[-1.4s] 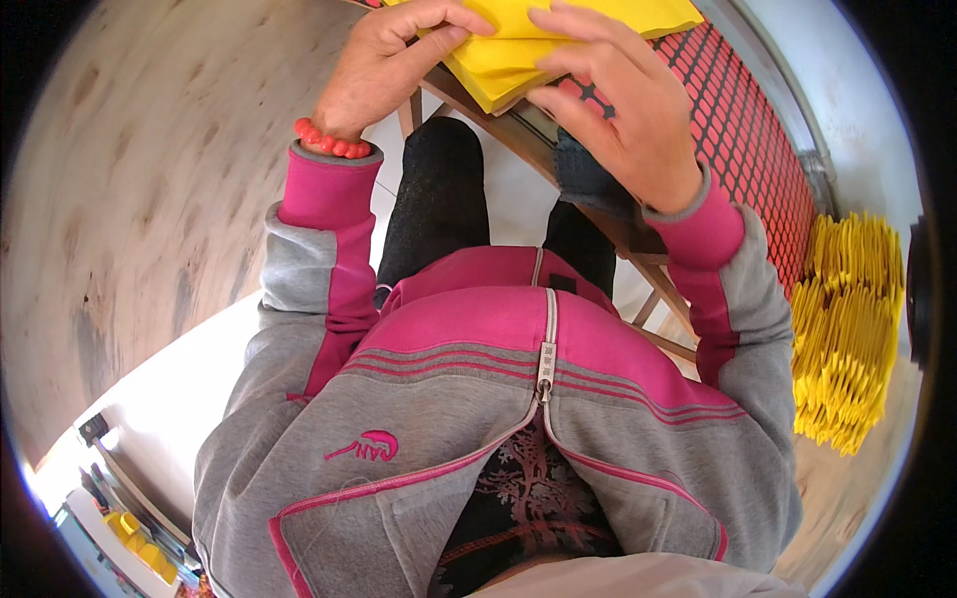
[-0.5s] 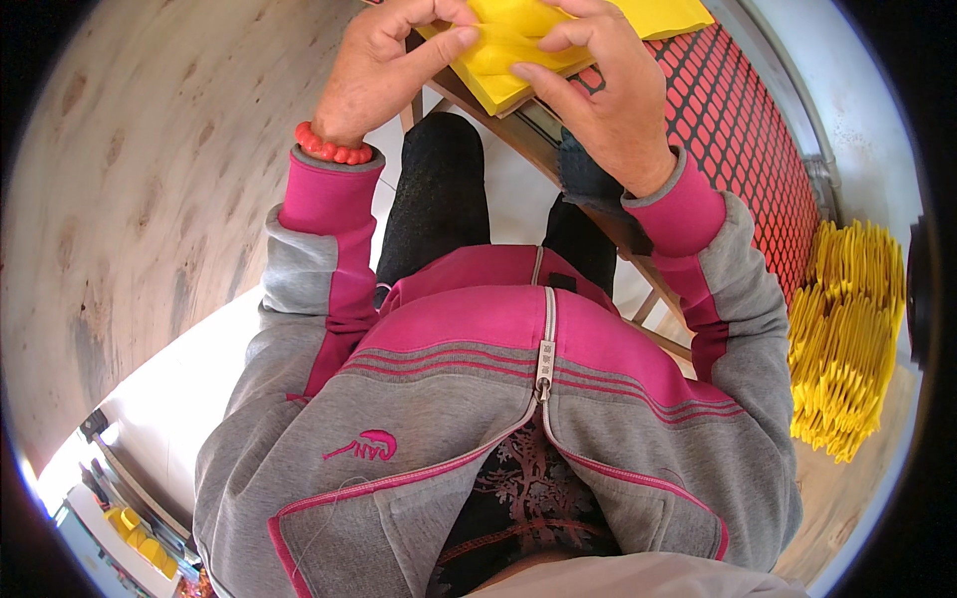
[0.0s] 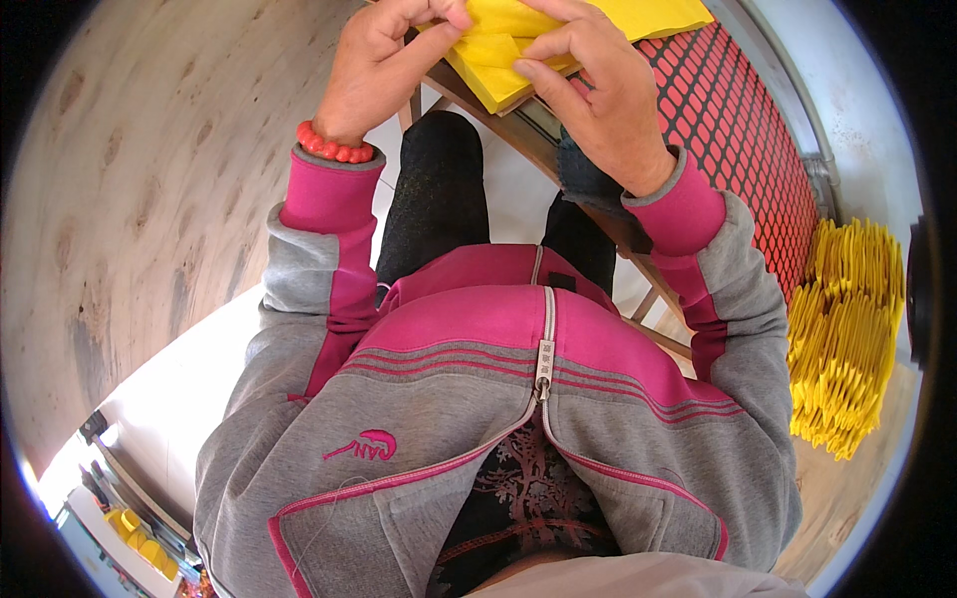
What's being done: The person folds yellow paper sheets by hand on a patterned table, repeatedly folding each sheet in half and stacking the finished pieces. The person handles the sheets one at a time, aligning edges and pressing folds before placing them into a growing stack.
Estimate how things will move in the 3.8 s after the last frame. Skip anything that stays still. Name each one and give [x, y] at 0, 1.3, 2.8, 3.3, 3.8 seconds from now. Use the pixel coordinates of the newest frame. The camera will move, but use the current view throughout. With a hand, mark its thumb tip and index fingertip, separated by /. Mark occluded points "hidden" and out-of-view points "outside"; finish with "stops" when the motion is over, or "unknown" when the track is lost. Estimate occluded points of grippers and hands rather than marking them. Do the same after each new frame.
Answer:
stack of yellow paper sheets: [511, 30] [515, 30] [540, 19] [535, 28] [508, 25]
left hand: [456, 30]/[456, 27] [453, 42]/[464, 36] [443, 17]/[457, 18] [436, 26]/[468, 28] [439, 27]/[470, 30]
right hand: [530, 67]/[540, 50] [528, 61]/[544, 46] [595, 204]/[602, 198] [559, 191]/[579, 176] [530, 66]/[543, 53]

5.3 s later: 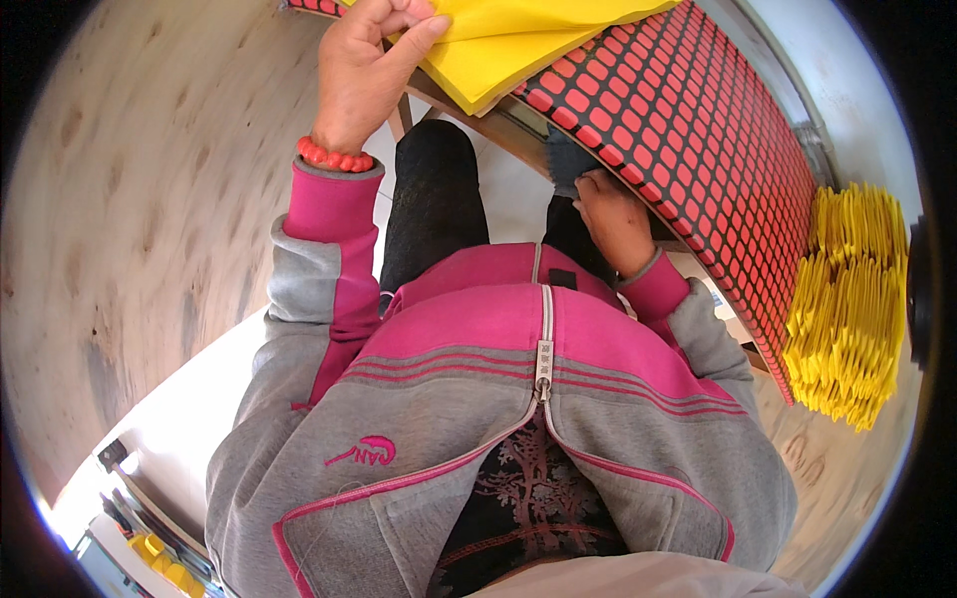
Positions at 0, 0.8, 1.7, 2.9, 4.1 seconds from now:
stack of yellow paper sheets: [501, 24] [500, 9] [483, 23] [478, 27] [476, 30]
left hand: [427, 30]/[420, 18] [443, 60]/[435, 50] [428, 27]/[423, 25] [427, 75]/[445, 60] [439, 60]/[428, 57]
right hand: [581, 205]/[583, 189] [589, 194]/[597, 184] [500, 88]/[494, 69] [497, 77]/[496, 64] [495, 76]/[504, 60]

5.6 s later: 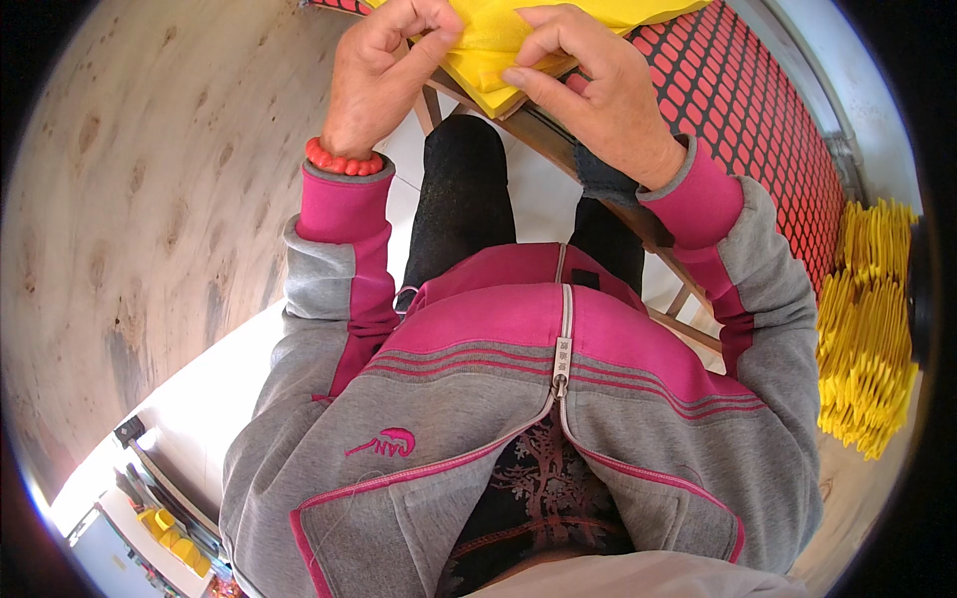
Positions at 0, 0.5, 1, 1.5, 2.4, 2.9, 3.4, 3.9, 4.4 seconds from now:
stack of yellow paper sheets: [501, 27] [507, 33] [519, 19] outside [498, 20] stops
left hand: [439, 39]/[443, 28] [449, 40]/[448, 31] [443, 36]/[456, 37] [449, 39]/[477, 39] [443, 58]/[469, 45] [452, 35]/[452, 25] [442, 63]/[456, 36] [457, 55]/outside [474, 59]/outside
right hand: [515, 75]/[530, 61] [536, 56]/[546, 32] [614, 197]/[618, 183] [587, 225]/[592, 213] [523, 75]/[536, 59] [520, 74]/[530, 58] [523, 76]/[536, 58] [522, 74]/[538, 58] [531, 44]/[541, 27]

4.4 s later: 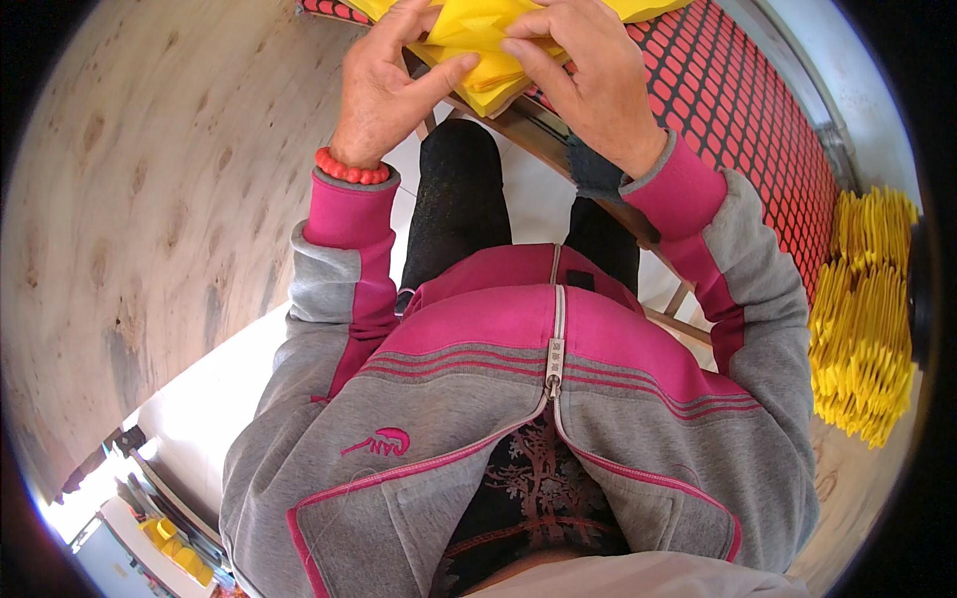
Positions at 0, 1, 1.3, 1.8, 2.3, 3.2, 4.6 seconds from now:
stack of yellow paper sheets: [487, 27] [485, 28] [496, 39] [514, 20] [509, 20] [488, 21] [490, 31]
left hand: [464, 61]/outside [427, 66]/[454, 49] [444, 66]/[460, 50] [445, 44]/[472, 39] [433, 40]/[460, 32] [446, 65]/[453, 48] [453, 44]/[453, 43]
right hand: [517, 45]/[526, 28] [510, 73]/[524, 60] [522, 71]/[546, 57] [608, 187]/[612, 180] [570, 221]/[574, 205] [509, 81]/[513, 58] [512, 77]/[517, 60]

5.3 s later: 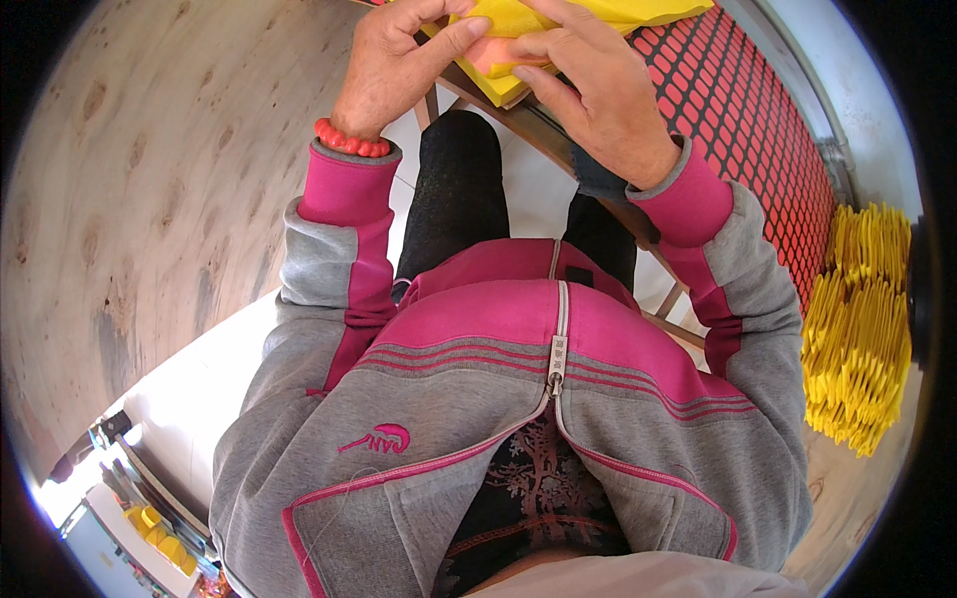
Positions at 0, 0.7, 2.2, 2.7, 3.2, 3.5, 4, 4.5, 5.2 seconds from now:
stack of yellow paper sheets: [511, 21] [511, 23] [506, 23] [506, 25] [506, 25] [505, 23] [519, 34] [536, 11] [509, 35]
left hand: [474, 30]/[477, 38] [472, 32]/[473, 37] [467, 38]/[476, 36] [468, 43]/[474, 33] [473, 48]/[474, 36] [475, 52]/[471, 46] [469, 20]/[468, 21] [460, 27]/[477, 28] [447, 25]/[479, 25]
right hand: [525, 67]/[528, 45] [529, 72]/[539, 57] [531, 65]/[538, 55] [530, 67]/[538, 56] [532, 67]/[539, 56] [531, 65]/[539, 54] [564, 214]/[571, 197] [611, 194]/[612, 183] [558, 96]/[553, 69]

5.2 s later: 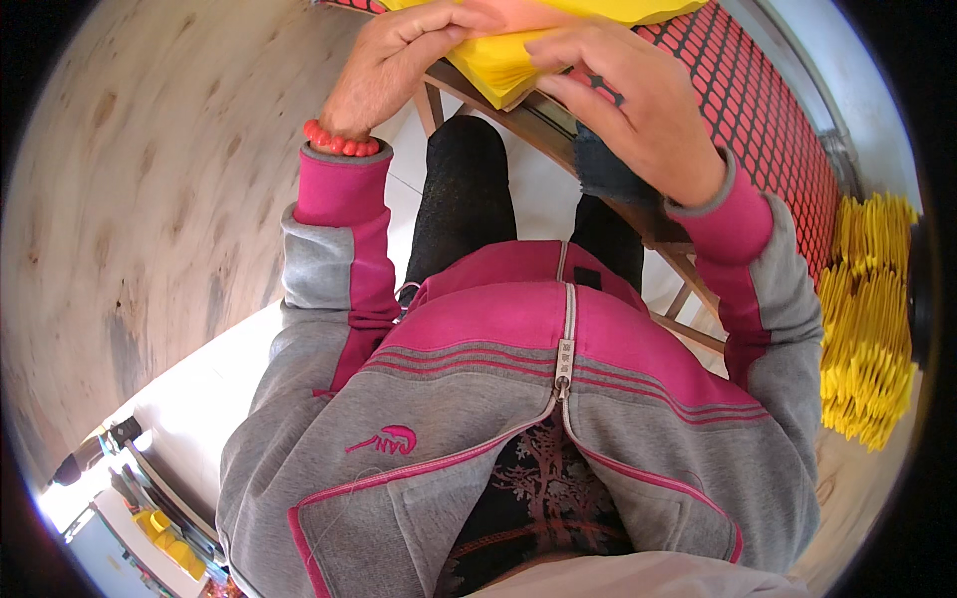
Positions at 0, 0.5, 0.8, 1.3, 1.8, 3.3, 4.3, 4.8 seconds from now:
stack of yellow paper sheets: [505, 39] [493, 43] [496, 43] [496, 41] [504, 32] [503, 34] [516, 64] [519, 45]
left hand: [445, 31]/[477, 30] [458, 54]/[473, 41] [461, 55]/[481, 36] [465, 56]/[486, 41] [474, 40]/[477, 41] [471, 51]/[473, 36] [489, 54]/[474, 42] [469, 17]/[455, 14]
right hand: [554, 96]/[548, 70] [528, 65]/[523, 51] [525, 60]/[526, 47] [531, 55]/[533, 42] [531, 62]/[540, 28] [528, 59]/[536, 46] [519, 237]/[519, 216] [616, 191]/[623, 188]

